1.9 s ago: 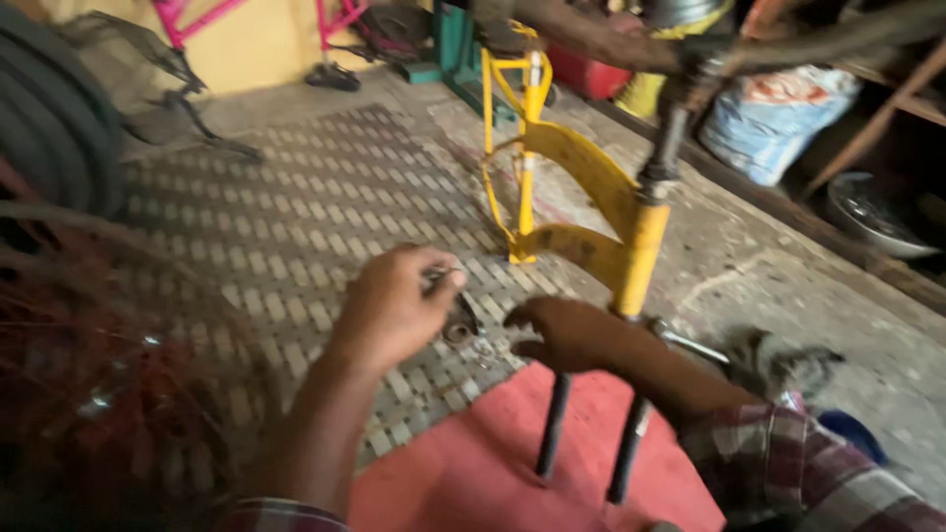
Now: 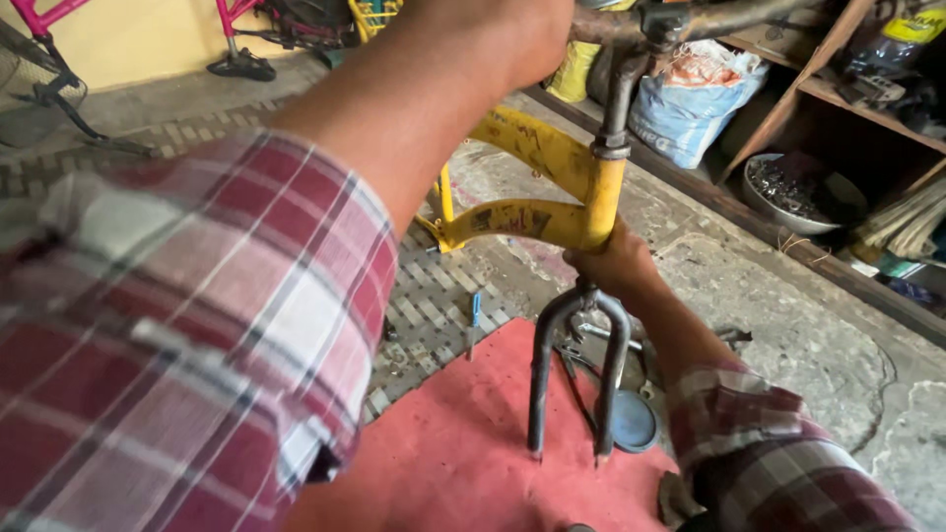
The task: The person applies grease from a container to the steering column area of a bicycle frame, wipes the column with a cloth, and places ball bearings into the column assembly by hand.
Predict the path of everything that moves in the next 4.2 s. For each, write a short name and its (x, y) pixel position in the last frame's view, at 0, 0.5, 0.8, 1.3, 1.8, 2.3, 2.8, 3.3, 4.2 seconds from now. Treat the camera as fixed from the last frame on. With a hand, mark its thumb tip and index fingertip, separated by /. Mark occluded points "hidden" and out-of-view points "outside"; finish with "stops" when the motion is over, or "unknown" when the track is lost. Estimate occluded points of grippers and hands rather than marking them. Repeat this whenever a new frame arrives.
bicycle handlebar and fork assembly: (613, 133) (653, 144) (641, 129) (632, 138) (611, 128) (504, 276) stops
rusty freewheel sprocket: (369, 335) (369, 335) (369, 335) (369, 335) (369, 335) (369, 335) (374, 335) (317, 328) (260, 332)
right hand: (568, 257)/(588, 227) (603, 262)/(626, 246) (599, 261)/(634, 241) (593, 262)/(607, 263) (546, 241)/(562, 231) (400, 309)/(402, 291) (383, 359)/(372, 328) (321, 330)/(323, 318) (492, 406)/(488, 394)

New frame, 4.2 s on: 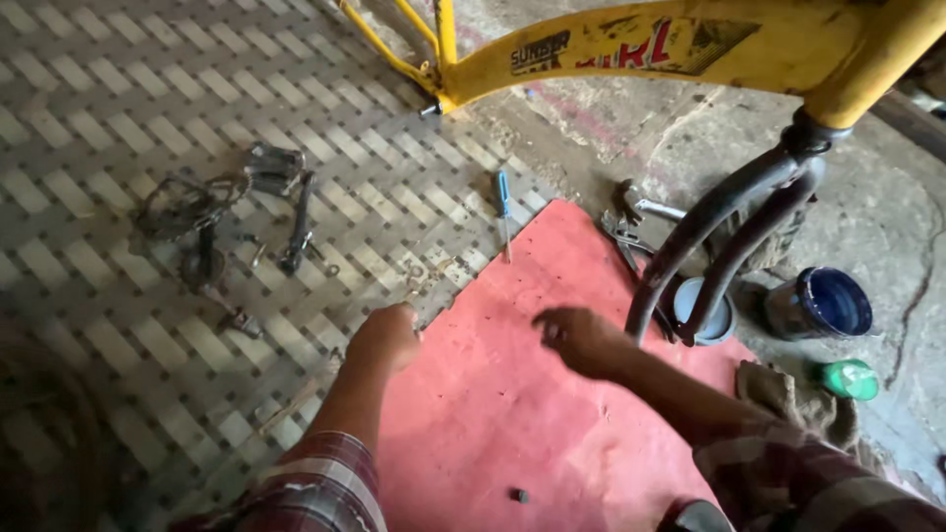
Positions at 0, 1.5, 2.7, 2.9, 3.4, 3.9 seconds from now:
small dark magnet: (520, 495) (465, 261) (446, 234) (439, 247) (461, 270) (474, 248)
left hand: (419, 332)/(409, 318) (434, 408)/(351, 334) (439, 402)/(350, 340) stops
right hand: (550, 344)/(539, 326) (456, 273)/(464, 265) (443, 233)/(441, 230) (427, 253)/(435, 246) (459, 272)/(457, 264) (465, 255)/(469, 247)

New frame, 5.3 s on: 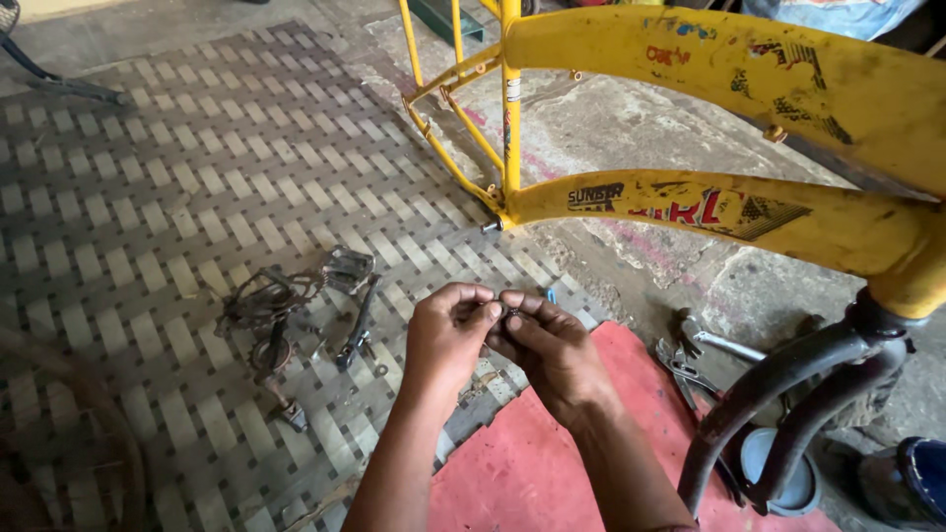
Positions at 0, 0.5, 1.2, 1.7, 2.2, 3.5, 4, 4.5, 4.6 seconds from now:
small dark magnet: (504, 312) (553, 311) (577, 353) (571, 331) (534, 313) (634, 396) (603, 396) (589, 439) (556, 452)
left hand: (497, 305)/(496, 301) (450, 330)/(448, 322) (470, 502)/(414, 414) (473, 506)/(413, 416) (474, 508)/(415, 419) (473, 503)/(416, 415) (475, 501)/(416, 415) (471, 486)/(418, 406) (467, 476)/(420, 406)
right hand: (516, 321)/(508, 300) (574, 312)/(563, 300) (586, 350)/(574, 345) (571, 332)/(565, 324) (537, 321)/(533, 316) (627, 394)/(627, 386) (604, 405)/(596, 396) (591, 450)/(581, 443) (563, 467)/(550, 459)

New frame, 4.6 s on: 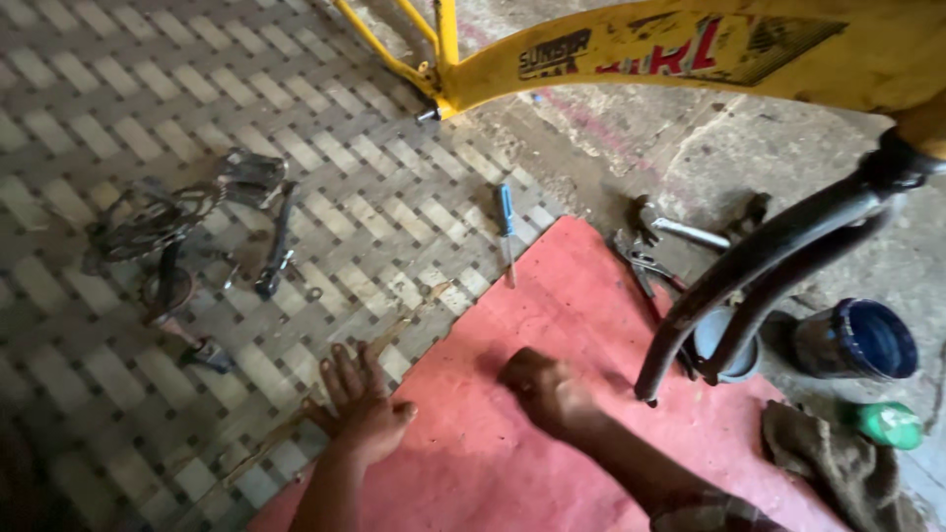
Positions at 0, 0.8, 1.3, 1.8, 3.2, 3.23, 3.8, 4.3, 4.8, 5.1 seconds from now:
small dark magnet: (510, 378) (479, 384) (476, 230) (380, 297) (431, 247) (436, 239) hidden hidden hidden hidden
left hand: (419, 409)/(360, 343) (412, 400)/(358, 344) (410, 421)/(359, 362) (408, 417)/(355, 360) (379, 335)/(344, 314) (372, 312)/(344, 301) unknown
right hand: (518, 392)/(504, 386) (484, 395)/(478, 392) (474, 235)/(472, 226) (390, 298)/(382, 297) (442, 254)/(439, 230) (448, 246)/(447, 218) unknown

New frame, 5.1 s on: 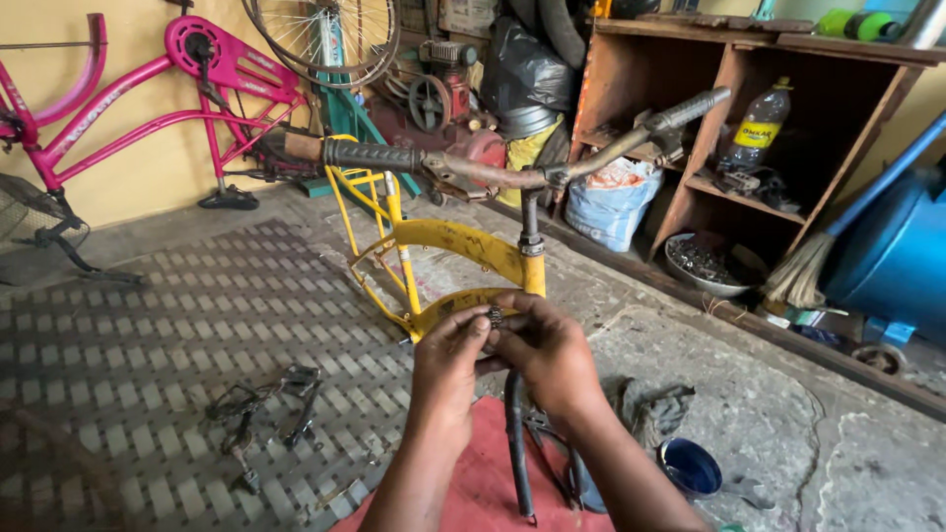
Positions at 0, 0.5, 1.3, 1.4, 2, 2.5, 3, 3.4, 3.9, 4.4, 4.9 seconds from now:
small dark magnet: (495, 318) (481, 322) (485, 324) (487, 321) (482, 325) stops
bunch of small steel ball bearings: (495, 316) hidden hidden hidden (482, 323) hidden hidden hidden hidden (482, 336) (477, 342)
left hand: (485, 321)/(491, 311) (464, 322)/(473, 314) (475, 320)/(492, 313) (476, 320)/(495, 314) (462, 323)/(480, 313) (466, 319)/(479, 317) (464, 324)/(476, 317) (460, 320)/(473, 315) (473, 325)/(482, 312) (469, 324)/(480, 311) (465, 325)/(482, 316)
right hand: (493, 334)/(497, 303) (480, 338)/(476, 311) (485, 325)/(482, 312) (487, 318)/(482, 312) (482, 339)/(478, 315) (487, 328)/(478, 317) (479, 336)/(473, 324) (486, 327)/(478, 320) (491, 318)/(485, 317) (495, 325)/(484, 318) (476, 343)/(474, 322)

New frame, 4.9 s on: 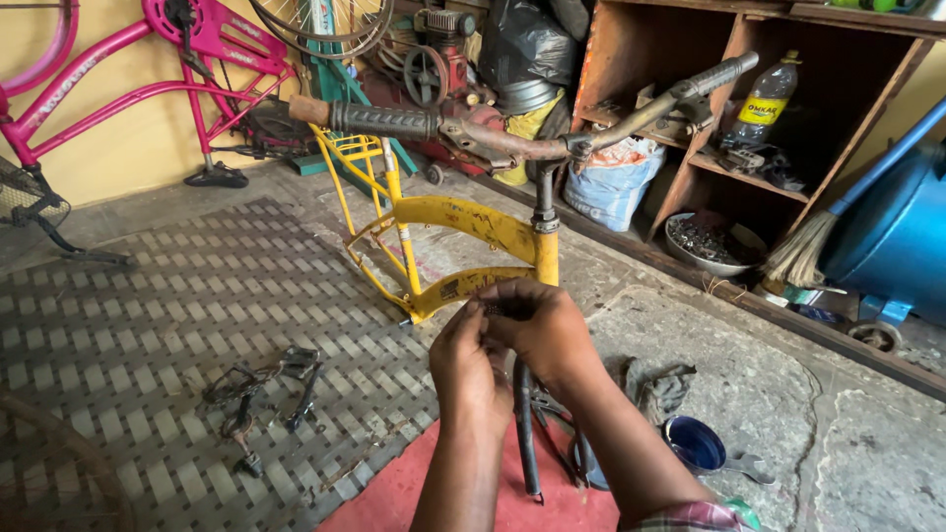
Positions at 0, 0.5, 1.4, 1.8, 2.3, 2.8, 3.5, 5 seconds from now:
small dark magnet: (494, 309) (477, 311) (484, 322) (489, 310) (482, 306) stops
bunch of small steel ball bearings: (484, 322) (479, 327) (474, 367) hidden hidden hidden hidden hidden
left hand: (471, 304)/(488, 295) (458, 303)/(479, 293) (456, 316)/(483, 294) (453, 315)/(474, 299) (457, 310)/(470, 292) (460, 311)/(465, 292) (454, 307)/(453, 291) (440, 301)/(453, 291)
right hand: (485, 323)/(481, 301) (487, 313)/(480, 304) (482, 325)/(464, 318) (491, 314)/(476, 301) (484, 311)/(474, 293) (479, 311)/(469, 295) (472, 317)/(463, 295) (485, 307)/(472, 299)

